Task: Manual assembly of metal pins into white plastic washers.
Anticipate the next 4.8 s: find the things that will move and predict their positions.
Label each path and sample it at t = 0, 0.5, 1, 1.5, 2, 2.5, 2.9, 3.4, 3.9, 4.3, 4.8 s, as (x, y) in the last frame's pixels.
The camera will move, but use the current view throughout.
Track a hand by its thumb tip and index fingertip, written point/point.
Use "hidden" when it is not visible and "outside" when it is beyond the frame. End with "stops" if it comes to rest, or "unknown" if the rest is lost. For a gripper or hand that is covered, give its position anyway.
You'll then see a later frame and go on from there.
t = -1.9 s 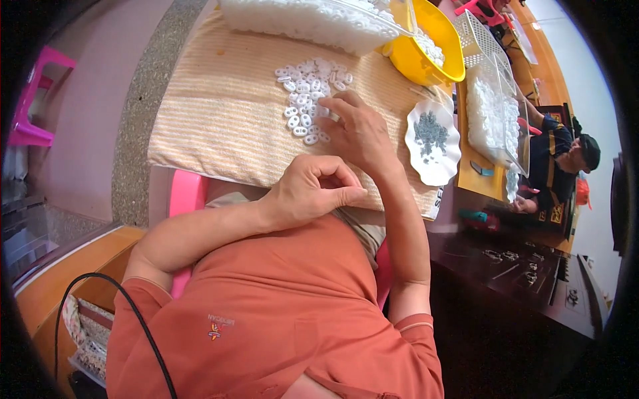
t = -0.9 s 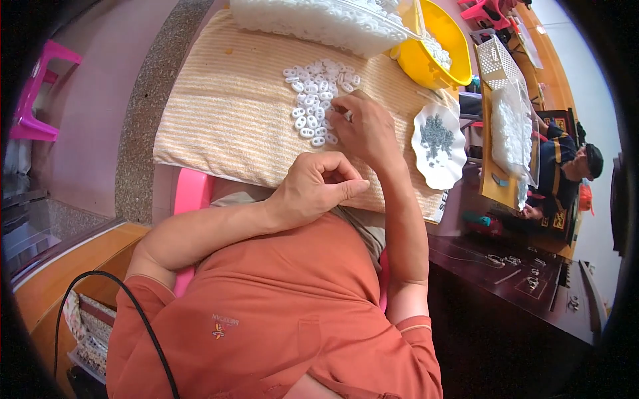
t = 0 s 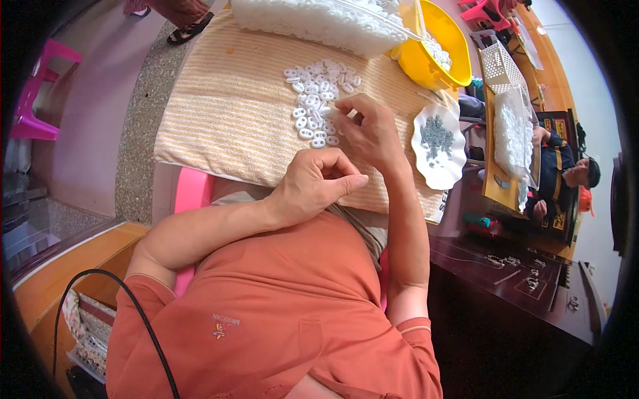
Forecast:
white oval plastic washer: (330, 111) (327, 115) (327, 132) (344, 132) stops
small white plastic insert: hidden hidden hidden hidden (347, 149) (355, 163) (356, 169) (355, 170) (356, 171) (356, 174) (362, 170)
tiny metal pin: hidden hidden hidden hidden hidden hidden hidden (439, 163) (444, 157) (408, 158) (364, 167)
left hand: (361, 180)/(355, 183) (361, 179)/(355, 182) (358, 173)/(352, 175) (345, 146)/(348, 144) (341, 150)/(344, 148) (348, 160)/(349, 159) (351, 165)/(351, 164) (351, 165)/(350, 165) (352, 164)/(352, 164) (352, 171)/(356, 166) (359, 170)/(362, 175)
right hand: (342, 118)/(343, 111) (334, 121)/(339, 114) (340, 126)/(340, 119) (354, 141)/(352, 136) (351, 159)/(353, 148) (446, 172)/(448, 163) (450, 167)/(448, 159) (447, 164)/(446, 161) (446, 160)/(448, 156) (412, 161)/(420, 159) (370, 167)/(383, 167)

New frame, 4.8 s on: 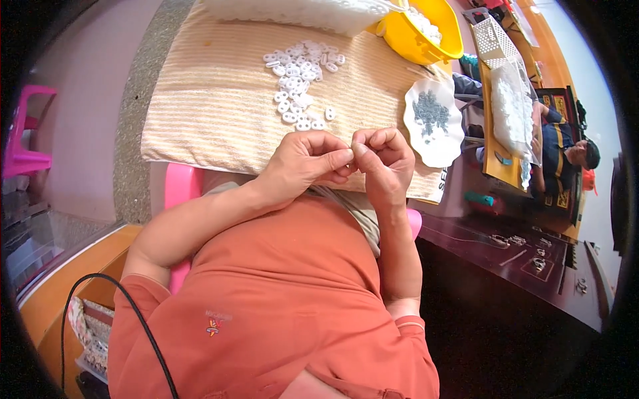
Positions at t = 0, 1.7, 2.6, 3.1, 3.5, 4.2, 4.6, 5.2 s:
left hand: (347, 150)/(351, 156) (345, 153)/(346, 159) (343, 149)/(345, 152) (342, 151)/(343, 147) (344, 150)/(341, 146) (339, 148)/(340, 141) stops
right hand: (359, 146)/(373, 146) (355, 154)/(351, 151) (358, 149)/(354, 145) (355, 149)/(352, 145) (353, 151)/(349, 147) (348, 149)/(342, 149) stops

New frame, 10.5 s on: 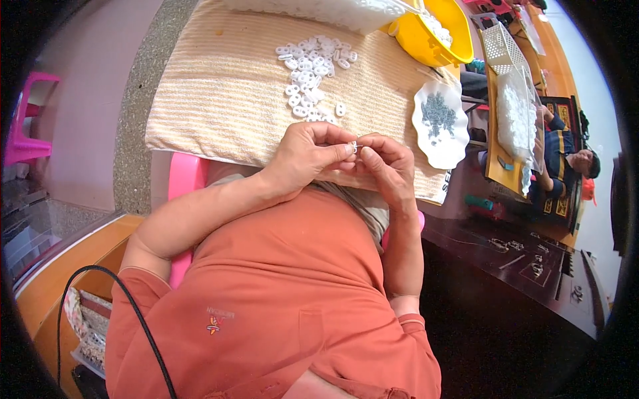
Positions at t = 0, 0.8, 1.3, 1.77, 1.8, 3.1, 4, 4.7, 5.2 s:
white oval plastic washer: (340, 110) (340, 110) (347, 114) (362, 124) (362, 124) (364, 128) (362, 135) stops
small white plastic insert: (354, 147) (337, 113) (337, 113) (344, 124) (344, 125) (346, 132) (348, 137) stops
left hand: (349, 148)/(354, 141) (330, 115)/(335, 107) (329, 113)/(334, 105) (337, 125)/(340, 119) (337, 126)/(341, 119) (339, 133)/(343, 125) (342, 137)/(346, 131) stops
right hand: (366, 149)/(358, 143) (352, 119)/(354, 112) (349, 120)/(352, 116) (360, 133)/(360, 114) (359, 134)/(360, 115) (363, 136)/(363, 119) (362, 143)/(360, 125) stops

